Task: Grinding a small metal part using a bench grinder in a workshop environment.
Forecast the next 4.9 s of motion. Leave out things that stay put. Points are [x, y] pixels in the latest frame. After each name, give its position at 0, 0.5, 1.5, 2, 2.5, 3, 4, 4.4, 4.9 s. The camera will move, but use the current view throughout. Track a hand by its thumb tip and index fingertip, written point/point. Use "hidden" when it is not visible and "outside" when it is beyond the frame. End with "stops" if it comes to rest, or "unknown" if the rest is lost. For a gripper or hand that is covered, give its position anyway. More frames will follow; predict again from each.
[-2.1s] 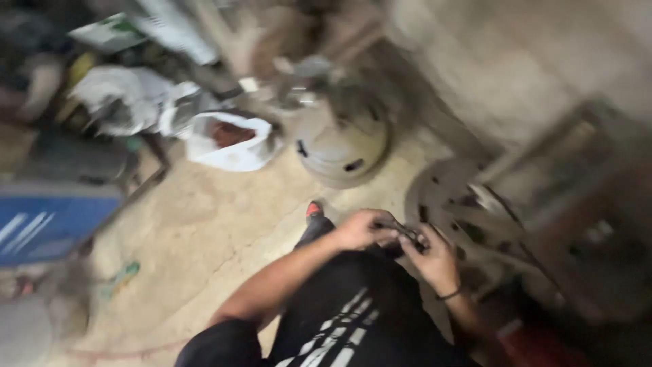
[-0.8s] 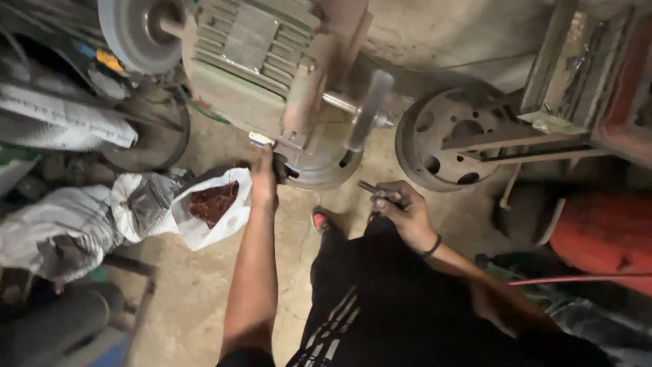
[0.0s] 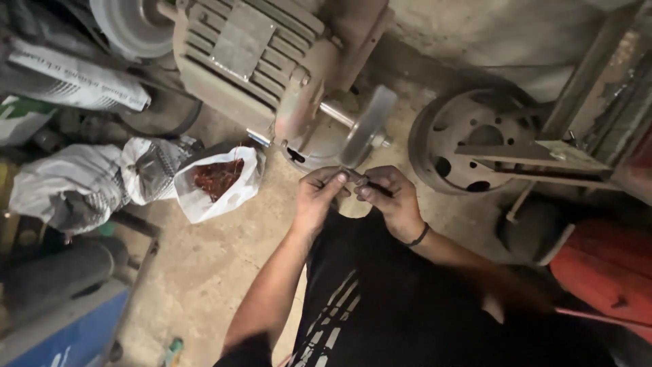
small dark metal bolt: [360, 180] [355, 174] [354, 172] [348, 172] [353, 172] [355, 181] [347, 172] [364, 173] [352, 173]
right hand: [363, 186]/[367, 173] [360, 181]/[366, 167] [364, 177]/[369, 166] [358, 180]/[358, 173] [367, 181]/[361, 176] [360, 186]/[366, 174] [349, 170]/[353, 167] [370, 179]/[371, 169] [358, 178]/[359, 167]

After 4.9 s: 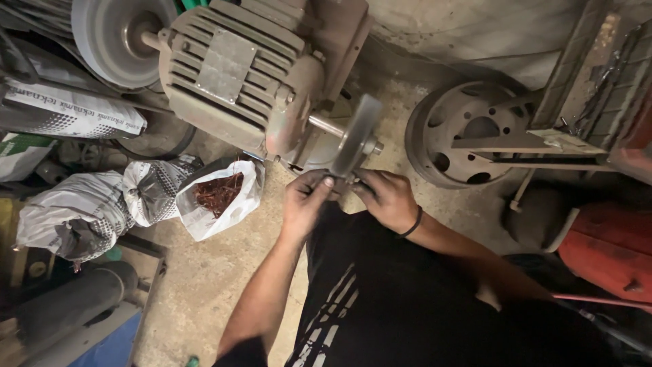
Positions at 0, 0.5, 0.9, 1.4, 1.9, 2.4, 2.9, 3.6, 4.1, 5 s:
small dark metal bolt: [346, 179] [351, 182] [358, 180] [345, 176] [355, 177] [359, 179] [347, 180] [339, 200] [341, 188] [346, 179]
left hand: [332, 178]/[335, 175] [338, 182]/[340, 176] [343, 181]/[346, 179] [326, 175]/[328, 171] [339, 177]/[341, 172] [345, 180]/[346, 179] [334, 180]/[339, 175] [342, 210]/[348, 220] [338, 195]/[338, 183] [339, 183]/[338, 174]
right hand: [353, 183]/[353, 173] [353, 190]/[355, 179] [360, 187]/[362, 178] [347, 185]/[350, 175] [361, 180]/[362, 170] [369, 183]/[370, 172] [359, 185]/[361, 176] [346, 198]/[344, 205] [353, 194]/[347, 185] [352, 183]/[350, 174]

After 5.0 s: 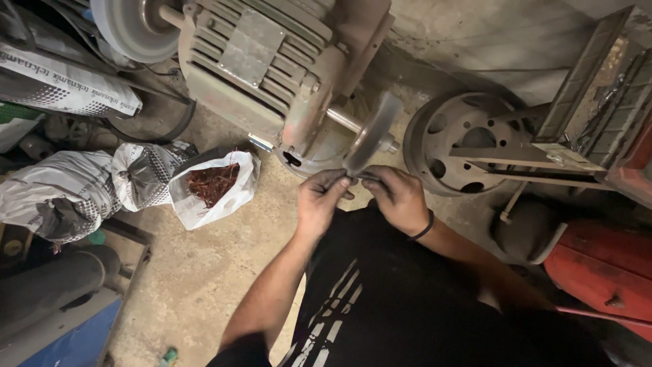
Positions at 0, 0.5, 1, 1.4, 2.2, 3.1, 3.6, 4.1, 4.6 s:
right hand: [365, 181]/[363, 172] [371, 172]/[361, 177] [372, 170]/[363, 188] [372, 166]/[367, 194] [366, 164]/[363, 198] [364, 173]/[360, 193] [364, 169]/[366, 200] [364, 174]/[360, 200] [366, 172]/[364, 195]

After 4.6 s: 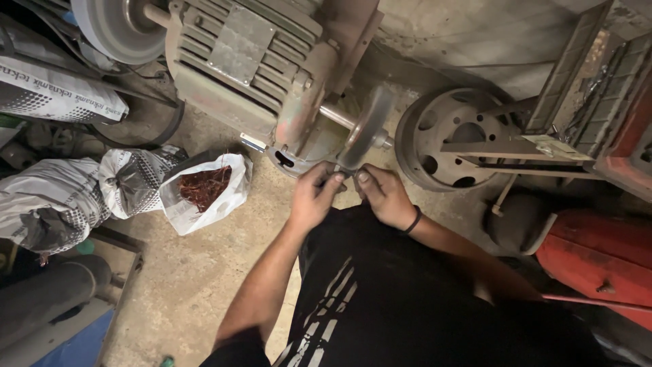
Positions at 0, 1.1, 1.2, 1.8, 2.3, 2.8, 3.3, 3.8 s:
right hand: [362, 169]/[360, 192] [361, 167]/[360, 192] [362, 168]/[360, 193] [363, 164]/[366, 187] [363, 163]/[370, 190] [363, 158]/[373, 185] [362, 160]/[372, 186] [364, 162]/[371, 196]

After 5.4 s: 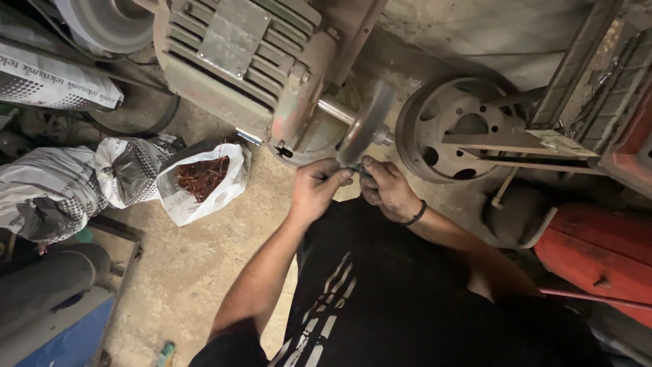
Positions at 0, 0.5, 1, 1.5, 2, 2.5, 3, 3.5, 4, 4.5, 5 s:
right hand: [363, 152]/[372, 181] [356, 166]/[355, 191] [366, 164]/[362, 198] [365, 165]/[366, 199] [362, 154]/[366, 183] [365, 151]/[368, 182] [364, 166]/[362, 193] [367, 162]/[361, 191] [369, 161]/[367, 196] [362, 155]/[364, 184] [360, 155]/[365, 181]

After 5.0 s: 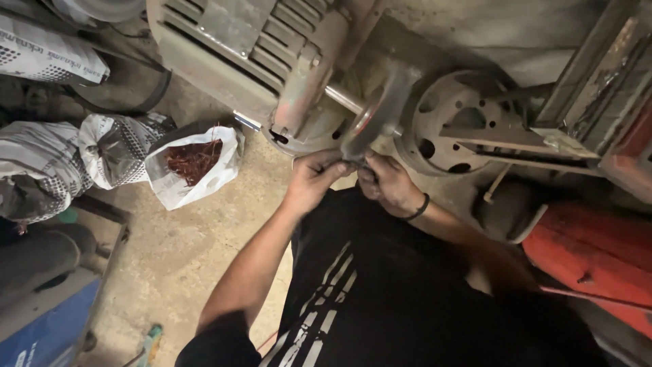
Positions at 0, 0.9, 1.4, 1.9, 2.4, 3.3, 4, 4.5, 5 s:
small dark metal bolt: [356, 163] [355, 166] [350, 166] [358, 163] [355, 166] [367, 199] [465, 208] [577, 224] outside
left hand: [354, 164]/[354, 156] [349, 165]/[348, 159] [353, 166]/[356, 161] [367, 162]/[368, 174] [353, 165]/[355, 174] [367, 202]/[377, 185] [443, 206]/[445, 198] [583, 228]/[577, 221] outside
right hand: [365, 147]/[369, 174] [362, 154]/[372, 179] [351, 164]/[345, 179] [365, 160]/[358, 181] [357, 166]/[355, 187] [368, 207]/[372, 196] [475, 215]/[476, 206] outside outside

